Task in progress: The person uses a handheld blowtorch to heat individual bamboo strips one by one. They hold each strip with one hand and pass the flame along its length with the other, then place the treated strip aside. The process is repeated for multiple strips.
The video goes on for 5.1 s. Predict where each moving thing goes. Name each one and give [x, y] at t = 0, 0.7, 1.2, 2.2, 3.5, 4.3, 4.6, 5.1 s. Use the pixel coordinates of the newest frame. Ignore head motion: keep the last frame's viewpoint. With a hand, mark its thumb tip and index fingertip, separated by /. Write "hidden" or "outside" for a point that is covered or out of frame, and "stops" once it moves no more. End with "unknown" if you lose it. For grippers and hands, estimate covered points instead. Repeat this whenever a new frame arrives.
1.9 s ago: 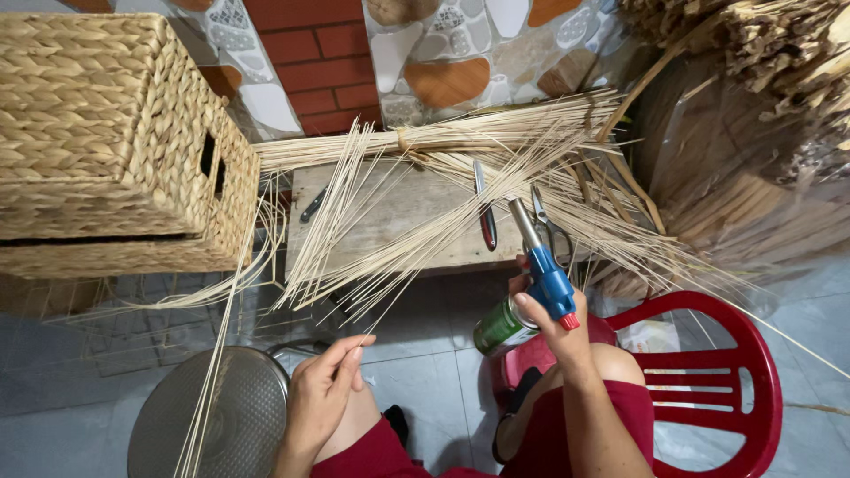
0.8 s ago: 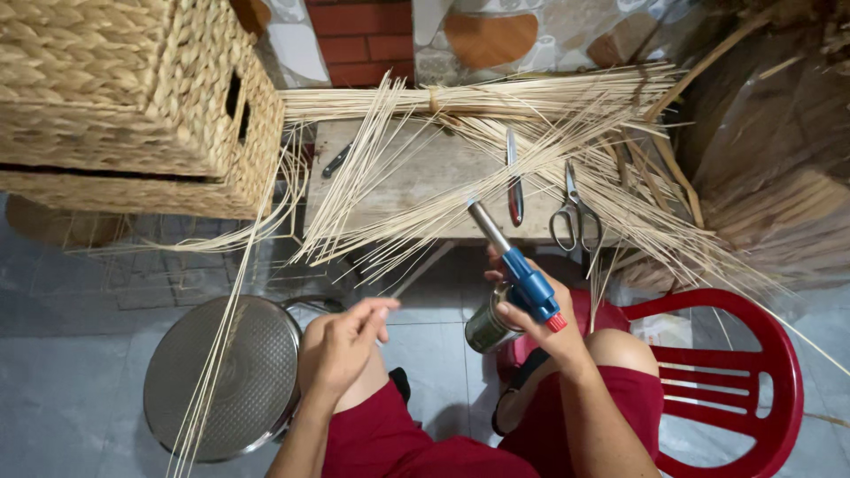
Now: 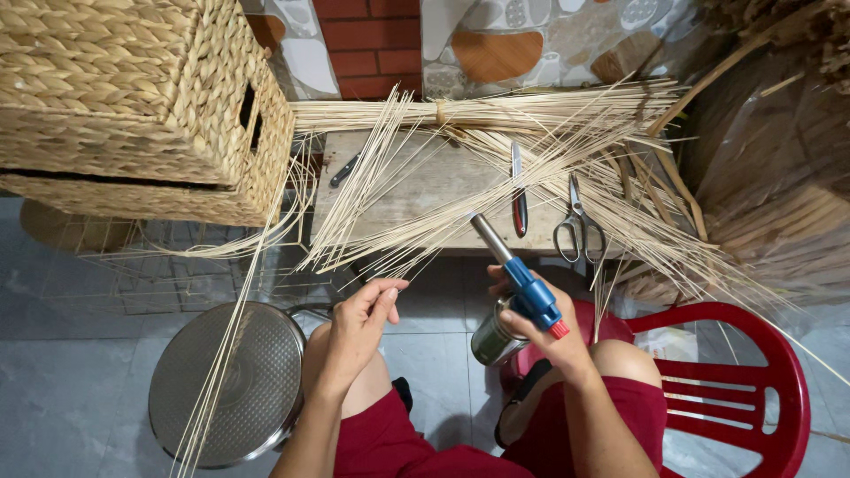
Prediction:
blue blowtorch with green gas canister: [523, 300] [510, 302] [535, 288] [523, 298] [512, 299] [503, 306] [516, 291] [521, 288]
thin bamboo strip: [478, 208] [569, 219] [597, 222] [483, 201] [464, 203] [461, 205] [371, 206] [232, 272]
left hand: [394, 292]/[404, 282] [448, 304]/[455, 295] [413, 319]/[424, 311] [399, 285]/[409, 276] [413, 298]/[424, 286] [397, 288]/[405, 275] [320, 325]/[326, 311] [191, 434]/[195, 424]
right hand: [501, 315]/[500, 271] [490, 322]/[487, 271] [512, 300]/[518, 251] [499, 311]/[498, 266] [490, 317]/[487, 267] [484, 327]/[476, 279] [498, 311]/[494, 265] [502, 305]/[499, 263]

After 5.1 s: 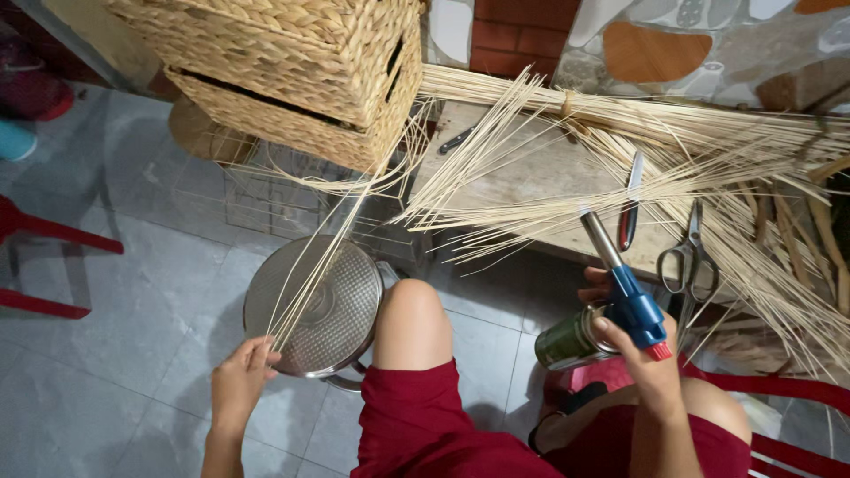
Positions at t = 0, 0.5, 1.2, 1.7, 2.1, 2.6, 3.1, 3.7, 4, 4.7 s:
blue blowtorch with green gas canister: [619, 308] [646, 311] [674, 326] [661, 328] [661, 326] [667, 321] [650, 319] [622, 317] [646, 316] [686, 313]
thin bamboo strip: [329, 215] [346, 208] hidden hidden hidden hidden hidden hidden hidden hidden
thin bamboo strip: hidden hidden hidden hidden [647, 176] [661, 129] [617, 166] [615, 198] [626, 198] [615, 215]
left hand: [266, 346]/[270, 338] [261, 335]/[255, 324] [546, 237]/[543, 230] [549, 228]/[545, 225] [553, 206]/[548, 206] [558, 173]/[554, 169] [494, 226]/[494, 217] [469, 254]/[469, 242] [464, 262]/[466, 249] [455, 283]/[454, 269]
right hand: [594, 319]/[600, 276] [619, 318]/[630, 274] [639, 330]/[657, 288] [622, 337]/[642, 291] [623, 334]/[641, 290] [632, 326]/[651, 284] [615, 325]/[635, 282] [590, 328]/[602, 284] [613, 319]/[633, 277] [659, 309]/[680, 272]

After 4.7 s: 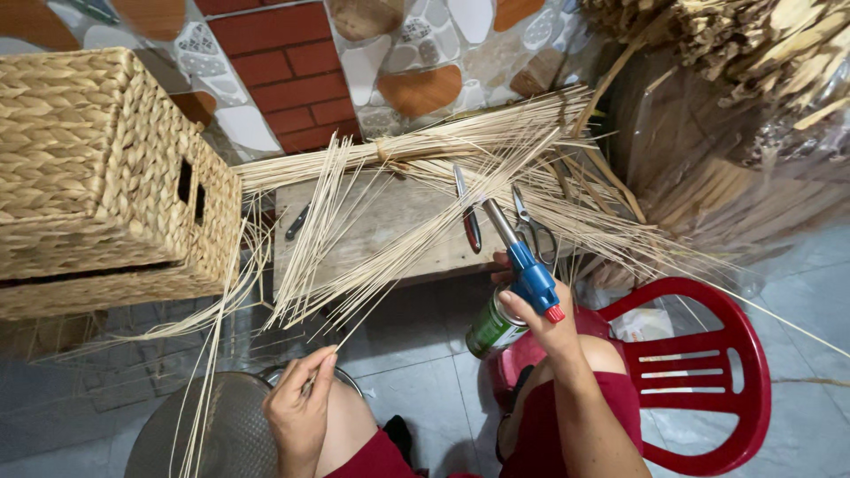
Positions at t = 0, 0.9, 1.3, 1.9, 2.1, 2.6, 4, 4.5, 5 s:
blue blowtorch with green gas canister: [522, 289] [558, 274] [562, 270] [498, 312] [480, 328] [467, 332] [476, 258] [485, 281] [464, 327]
thin bamboo strip: [438, 236] [431, 270] [429, 276] [423, 231] [417, 218] [447, 228] [389, 188] [389, 210] [406, 211]
left hand: [332, 358]/[326, 346] [325, 386]/[320, 374] [321, 396]/[317, 386] [338, 348]/[333, 335] [344, 326]/[339, 314] [389, 325]/[390, 314] [343, 293]/[341, 290] [343, 296]/[340, 297] [349, 314]/[346, 308]
right hand: [503, 296]/[505, 260] [539, 279]/[549, 244] [545, 273]/[552, 244] [480, 326]/[475, 285] [463, 350]/[451, 307] [447, 354]/[439, 302] [452, 258]/[447, 261] [473, 299]/[464, 271] [449, 356]/[429, 312]

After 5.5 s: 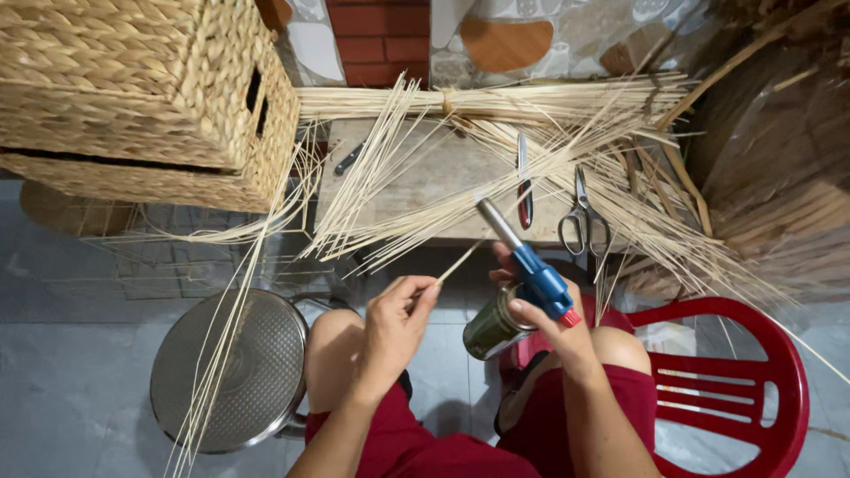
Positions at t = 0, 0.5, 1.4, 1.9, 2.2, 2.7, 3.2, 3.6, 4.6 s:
blue blowtorch with green gas canister: [530, 289] [527, 270] [514, 239] [505, 297] [501, 308] [514, 290] [485, 321] [507, 295] [503, 228]
thin bamboo strip: [545, 179] [531, 221] [460, 157] [450, 176] [449, 180] [437, 182] [437, 171] [450, 188] [451, 183]
left hand: [435, 287]/[434, 281] [440, 288]/[441, 283] [411, 246]/[413, 243] [394, 266]/[393, 253] [393, 272]/[392, 259] [385, 280]/[389, 263] [383, 269]/[376, 256] [390, 283]/[385, 273] [426, 321]/[433, 304]
right hand: [512, 306]/[509, 255] [507, 289]/[501, 246] [460, 230]/[456, 200] [485, 318]/[475, 273] [481, 332]/[470, 287] [491, 306]/[488, 265] [466, 349]/[451, 307] [486, 311]/[480, 271] [475, 224]/[472, 208]

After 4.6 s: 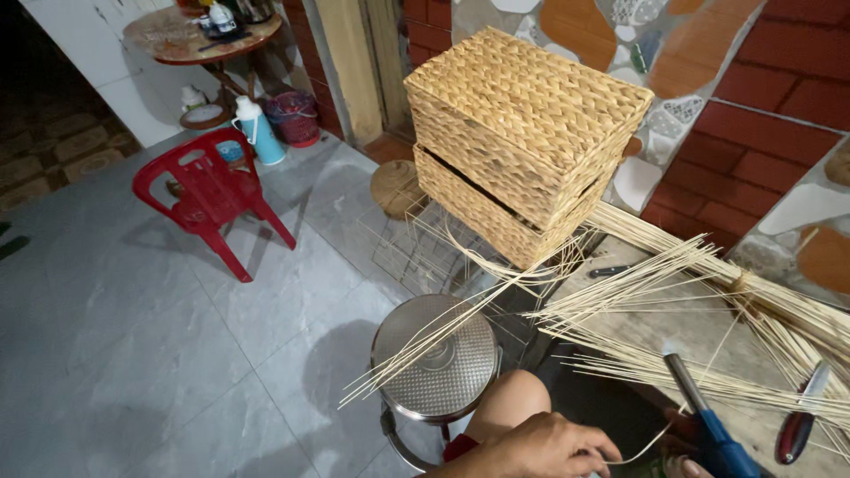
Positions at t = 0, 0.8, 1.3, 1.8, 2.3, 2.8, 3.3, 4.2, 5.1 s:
blue blowtorch with green gas canister: [717, 445] [721, 452] [745, 463] outside outside outside outside outside outside
thin bamboo strip: [711, 361] [775, 356] [739, 329] [714, 316] [715, 331] [613, 328] [462, 309] hidden hidden
left hand: [599, 462]/[613, 453] [644, 471]/[647, 440] [633, 405]/[638, 402] [594, 376]/[605, 372] [576, 396]/[584, 389] [496, 379]/[502, 370] [371, 375]/[373, 368] [509, 358]/[514, 346] [686, 388]/[681, 385]
right hand: [684, 415]/[687, 397] [685, 427]/[688, 409] [689, 433]/[693, 413] outside/[681, 451] outside/[717, 454] outside/[724, 454] outside/[732, 454] outside outside

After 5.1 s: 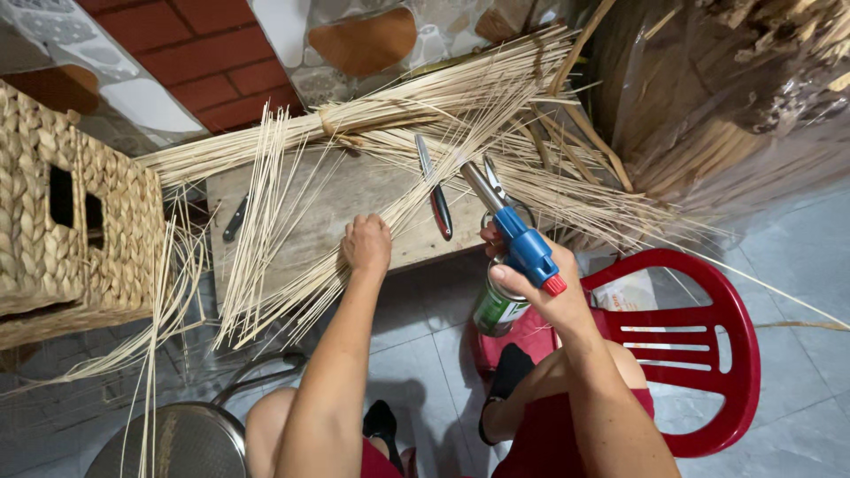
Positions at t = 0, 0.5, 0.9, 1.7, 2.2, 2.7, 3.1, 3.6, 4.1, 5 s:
blue blowtorch with green gas canister: [519, 258] [517, 256] [503, 260] [472, 271] [494, 254] [491, 265] [515, 249] [543, 234] [533, 242] [486, 293]
thin bamboo strip: hidden [392, 139] [368, 165] [359, 216] [368, 221] [367, 224] [380, 224] [394, 243] [393, 239] [377, 212]
left hand: [385, 225]/[381, 226] [358, 193]/[354, 188] [306, 271]/[304, 258] [285, 369]/[277, 346] [289, 378]/[282, 354] [286, 383]/[279, 360] [290, 390]/[286, 366] [294, 397]/[289, 373] [292, 397]/[289, 372] [290, 361]/[287, 337]
right hand: [492, 270]/[494, 232] [493, 262]/[496, 224] [477, 273]/[476, 236] [453, 291]/[445, 252] [476, 263]/[471, 228] [469, 281]/[457, 244] [500, 255]/[491, 214] [528, 237]/[526, 193] [519, 253]/[509, 212] [470, 319]/[450, 280]

